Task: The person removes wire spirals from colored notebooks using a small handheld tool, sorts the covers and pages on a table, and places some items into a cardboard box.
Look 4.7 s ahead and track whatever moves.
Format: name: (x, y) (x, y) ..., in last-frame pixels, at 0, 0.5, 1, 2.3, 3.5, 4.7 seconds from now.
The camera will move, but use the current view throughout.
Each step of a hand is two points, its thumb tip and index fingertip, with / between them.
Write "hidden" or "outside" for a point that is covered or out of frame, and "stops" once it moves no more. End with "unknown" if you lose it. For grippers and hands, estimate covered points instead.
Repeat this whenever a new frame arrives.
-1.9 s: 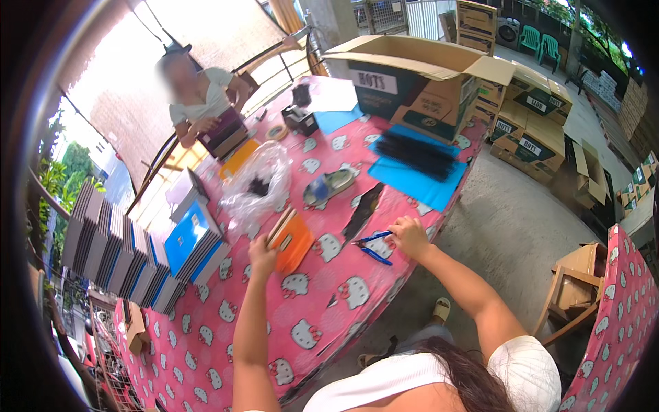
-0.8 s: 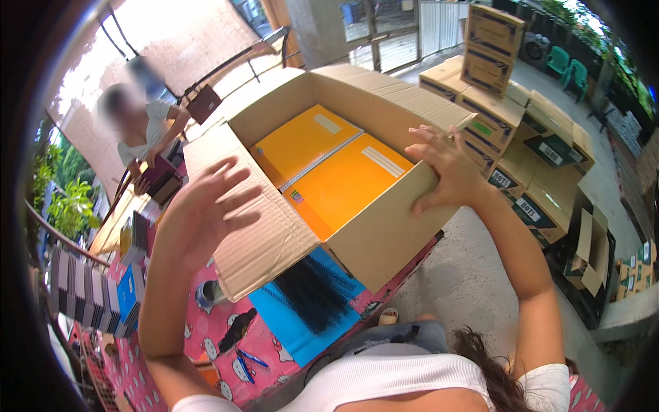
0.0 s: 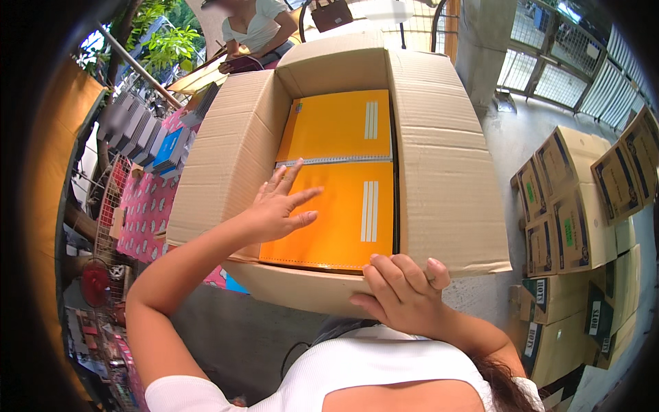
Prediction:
large open cardboard box: (338, 180) (336, 175) (337, 157) (336, 170) (248, 162) (248, 162)
stack of blue and orange notebooks: (332, 214) (332, 214) (344, 196) (340, 198) (144, 171) (168, 224)
left hand: (309, 213)/(301, 179) (261, 274)/(256, 258) (286, 257)/(295, 238) (274, 267)/(272, 249) (142, 143)/(183, 157) (167, 210)/(183, 196)
right hand: (357, 294)/(373, 268) (352, 177)/(377, 173) (394, 202)/(398, 215) (394, 186)/(403, 191) (168, 135)/(189, 89) (180, 157)/(221, 153)

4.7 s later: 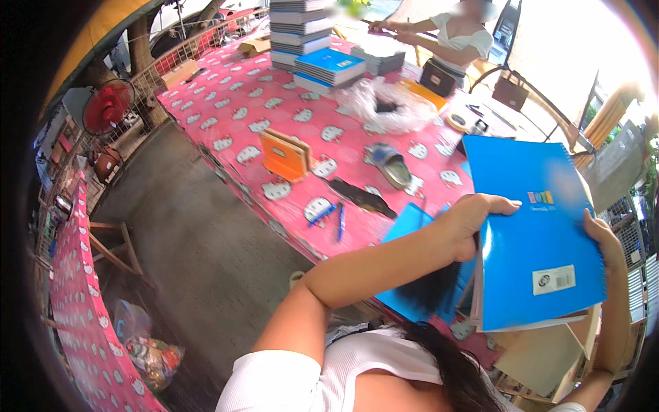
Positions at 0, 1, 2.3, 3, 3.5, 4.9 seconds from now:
large open cardboard box: (541, 335) (541, 335) (541, 335) (541, 335) (541, 335) (549, 258)
stack of blue and orange notebooks: (533, 232) (232, 104) (302, 78) (336, 140) (338, 123) (327, 133)
left hand: (518, 203)/(523, 203) (216, 119)/(212, 108) (300, 61)/(308, 56) (345, 131)/(353, 133) (367, 122)/(375, 110) (516, 245)/(521, 242)
right hand: (585, 206)/(565, 213) (254, 118)/(259, 84) (285, 94)/(296, 103) (311, 92)/(316, 90) (584, 162)/(610, 152) (532, 226)/(521, 233)

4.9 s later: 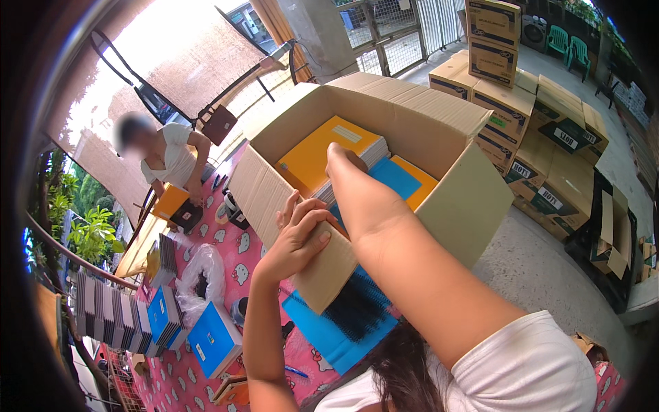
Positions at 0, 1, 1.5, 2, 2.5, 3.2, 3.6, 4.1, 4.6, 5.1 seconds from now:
large open cardboard box: (360, 180) (348, 200) stops
stack of blue and orange notebooks: (329, 157) (312, 85) (149, 291) (194, 307) (224, 313) (214, 318) stops
light blue cover sheet: (389, 181) (389, 181) hidden hidden hidden (395, 154) (388, 158) (383, 166) (376, 125) (460, 275)
bundle of black wire spirals: (355, 311) (355, 311) (355, 311) (355, 311) (355, 311) (355, 311) (360, 296) (370, 298) (362, 297) (250, 278)
light blue notebook: hidden hidden hidden (187, 303) (220, 310) (210, 316) stops
left hand: (330, 234)/(332, 219) (199, 165)/(251, 143) (123, 315)/(128, 296) (169, 326)/(173, 317) (191, 320)/(188, 313) (323, 328)/(318, 284) (349, 313)/(381, 260) (355, 308)/(378, 274) (357, 298)/(364, 285) (271, 266)/(254, 257)
right hand: (344, 150)/(348, 165) (306, 88)/(297, 60) (154, 315)/(138, 330) (205, 338)/(189, 343) (257, 194)/(253, 165) (411, 166)/(427, 152) (404, 168)/(417, 152) (398, 171)/(408, 159) (385, 82)/(381, 68) (517, 309)/(515, 278)

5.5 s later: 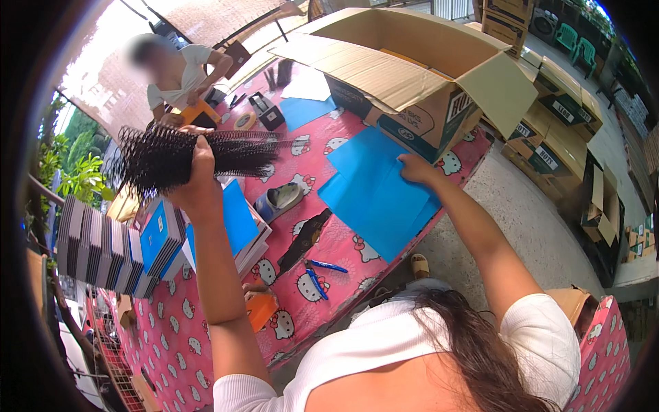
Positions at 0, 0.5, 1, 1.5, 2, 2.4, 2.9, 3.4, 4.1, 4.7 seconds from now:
bundle of black wire spirals: (191, 158) (185, 198) (370, 193) (388, 181) stops
left hand: (197, 139)/(193, 132) (178, 183)/(166, 179) (390, 224)/(394, 218) (398, 239)/(409, 190) (377, 227)/(360, 203) (257, 301)/(234, 282) (258, 318)/(247, 302) (216, 291)/(210, 282) (210, 299)/(218, 295) (206, 307)/(211, 296)
right hand: (398, 174)/(394, 159) (359, 205)/(357, 180) (367, 144)/(345, 171) (398, 185)/(392, 160) (607, 298)/(585, 328) (634, 240)/(650, 225) (245, 261)/(230, 246) (242, 252)/(241, 245) (219, 294)/(211, 292) (215, 283)/(213, 280)

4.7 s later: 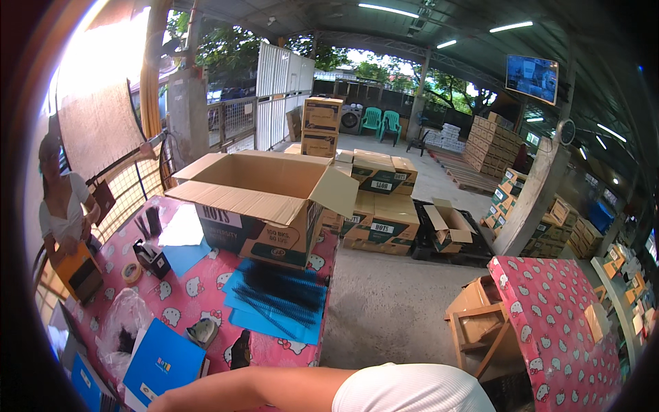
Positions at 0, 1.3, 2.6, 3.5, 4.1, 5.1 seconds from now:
light blue notebook: (164, 364) (163, 369) outside outside outside outside
left hand: outside outside outside outside (220, 402)/(211, 396) (237, 402)/(226, 403)
right hand: outside outside (270, 410)/(255, 403) (251, 401)/(239, 398) (248, 298)/(251, 288) (244, 384)/(232, 383)

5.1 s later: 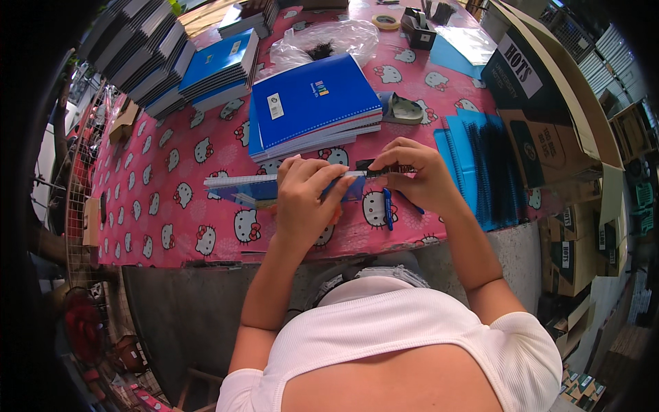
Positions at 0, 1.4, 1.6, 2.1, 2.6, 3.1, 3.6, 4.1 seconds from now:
stack of blue and orange notebooks: (314, 102) (294, 104) (287, 104) (282, 100) stops
single black wire spiral: (389, 171) (401, 183) (403, 194) (402, 170) (409, 179) (412, 182) (412, 185) (408, 188)
blue and grey slipper: (402, 109) (402, 109) (402, 109) (394, 106) (403, 112) (385, 125) (385, 125) (436, 90)
dark blue notebook cover: (314, 98) (308, 98) (305, 97) (297, 112) (297, 112) (297, 112) (294, 100) (294, 99)
left hand: (348, 180)/(340, 169) (342, 201)/(338, 185) (342, 201)/(337, 188) (337, 186)/(323, 172) (338, 188)/(324, 182) (337, 191)/(323, 184) (331, 198)/(319, 182) (333, 195)/(317, 185)
right hand: (380, 178)/(372, 165) (314, 139)/(283, 128) (315, 140)/(281, 117) (400, 121)/(406, 104) (429, 128)/(428, 113) (362, 117)/(366, 98) (342, 110)/(339, 94) (427, 116)/(428, 101)

